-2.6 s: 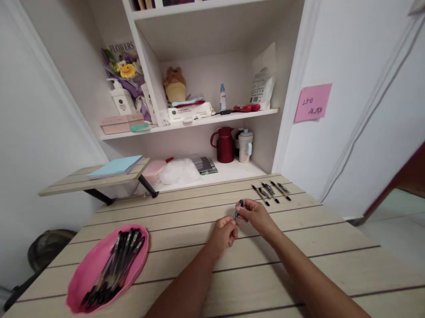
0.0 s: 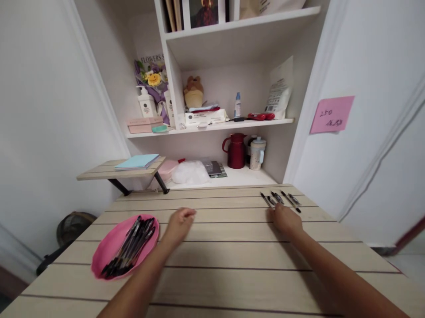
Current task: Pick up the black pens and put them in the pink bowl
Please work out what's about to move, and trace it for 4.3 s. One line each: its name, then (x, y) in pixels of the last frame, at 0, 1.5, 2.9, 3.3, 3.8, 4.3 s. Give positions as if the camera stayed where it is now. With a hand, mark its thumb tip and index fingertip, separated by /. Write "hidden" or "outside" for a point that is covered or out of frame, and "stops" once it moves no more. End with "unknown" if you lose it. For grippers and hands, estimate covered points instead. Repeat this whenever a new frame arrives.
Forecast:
black pen: (267, 201) (240, 227) stops
left hand: (193, 218)/(196, 216) (243, 214)/(246, 218) stops
right hand: (272, 210)/(275, 213) (268, 192)/(267, 196) (257, 195)/(255, 198) (247, 197)/(247, 201) (245, 203)/(246, 201) (243, 204)/(248, 210)

